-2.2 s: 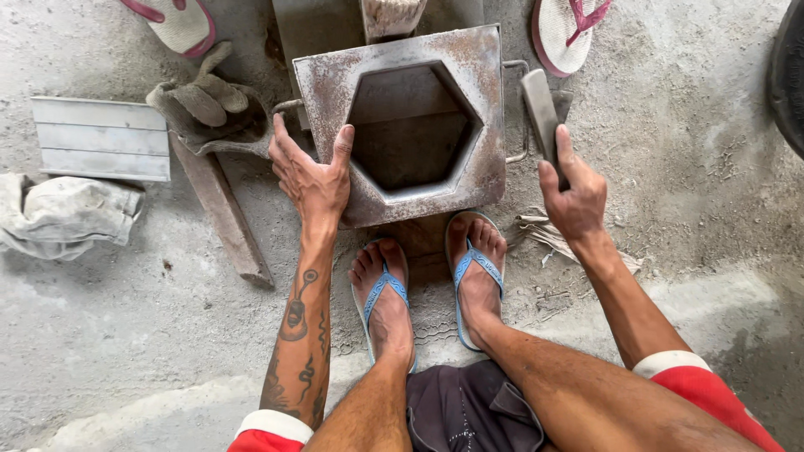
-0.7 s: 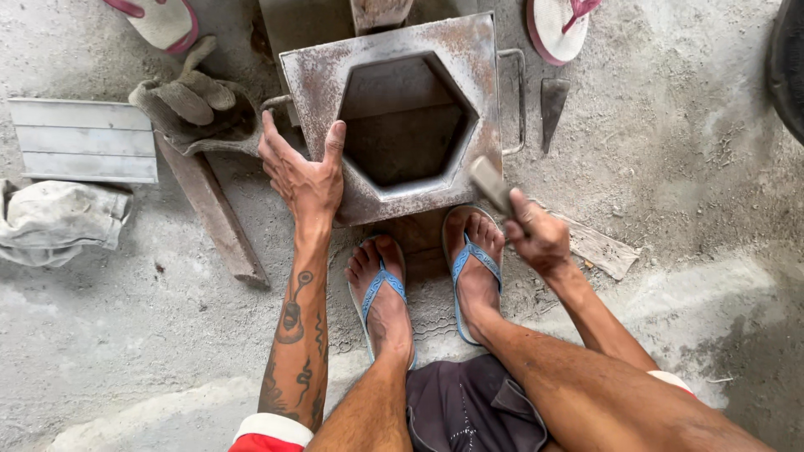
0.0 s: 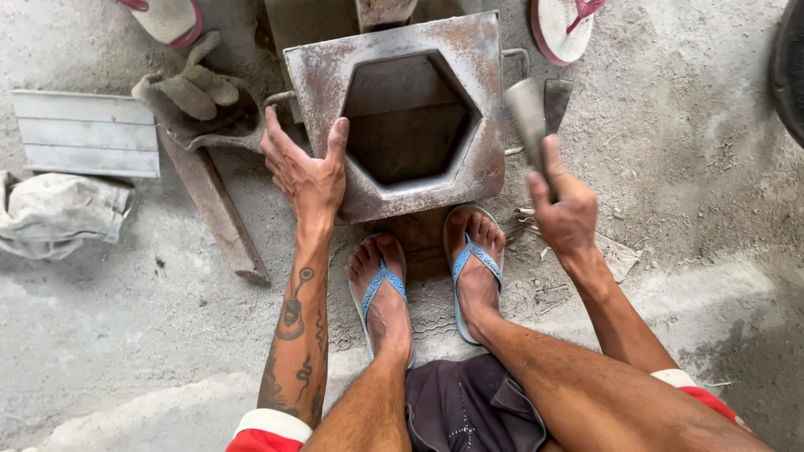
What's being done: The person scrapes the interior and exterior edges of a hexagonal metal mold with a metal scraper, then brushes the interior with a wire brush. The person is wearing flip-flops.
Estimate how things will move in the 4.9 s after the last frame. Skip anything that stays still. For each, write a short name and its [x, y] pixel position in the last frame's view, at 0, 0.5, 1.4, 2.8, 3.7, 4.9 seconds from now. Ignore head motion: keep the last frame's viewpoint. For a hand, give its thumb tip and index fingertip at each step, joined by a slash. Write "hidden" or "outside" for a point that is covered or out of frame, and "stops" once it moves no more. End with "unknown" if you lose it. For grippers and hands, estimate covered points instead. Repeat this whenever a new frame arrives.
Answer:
wire brush: [534, 136] [470, 167] [451, 183] [405, 206] [367, 227] [334, 152]
left hand: [344, 119]/[268, 108] [342, 119]/[267, 107] [342, 120]/[266, 108] [333, 117]/[265, 108] [280, 137]/[264, 112] [277, 141]/[264, 118]
right hand: [531, 177]/[545, 140] [487, 202]/[492, 166] [467, 224]/[476, 193] [437, 235]/[426, 203] [401, 245]/[379, 210] [367, 186]/[353, 143]

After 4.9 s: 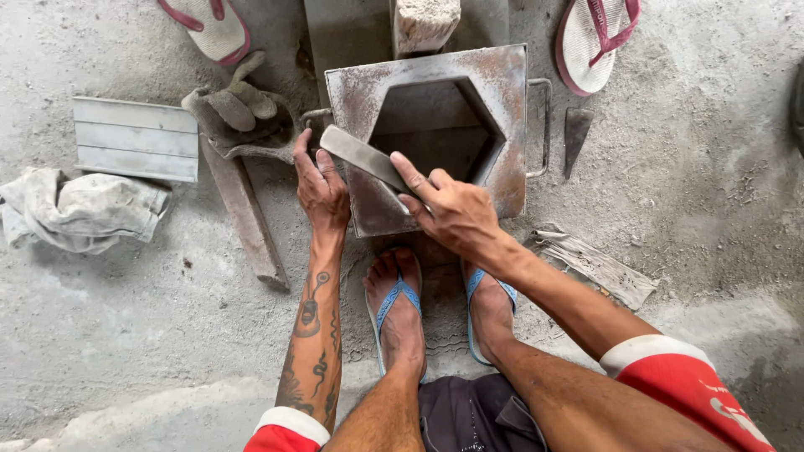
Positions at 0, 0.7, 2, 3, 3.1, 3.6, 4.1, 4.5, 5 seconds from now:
wire brush: [372, 163] [361, 163] [495, 86] [507, 107] [537, 100] [480, 107] [447, 135] [447, 128] [420, 163]
left hand: [316, 151]/[305, 128] [319, 157]/[307, 128] [328, 145]/[308, 126] stops
right hand: [400, 197]/[391, 155] [404, 193]/[379, 157] [515, 130]/[521, 85] [504, 166]/[522, 121] [521, 152]/[546, 109] [487, 163]/[503, 118] [465, 180]/[475, 132] [459, 178]/[470, 127] [442, 208]/[442, 163]

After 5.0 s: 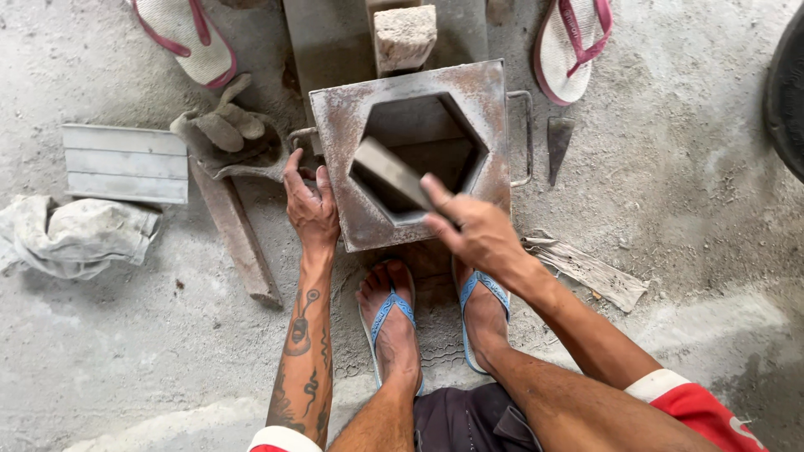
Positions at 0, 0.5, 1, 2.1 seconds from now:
wire brush: [403, 180] [388, 198] [405, 219] [542, 111]
right hand: [427, 222]/[425, 178] [417, 235]/[406, 196] [433, 247]/[419, 214] [529, 150]/[529, 152]

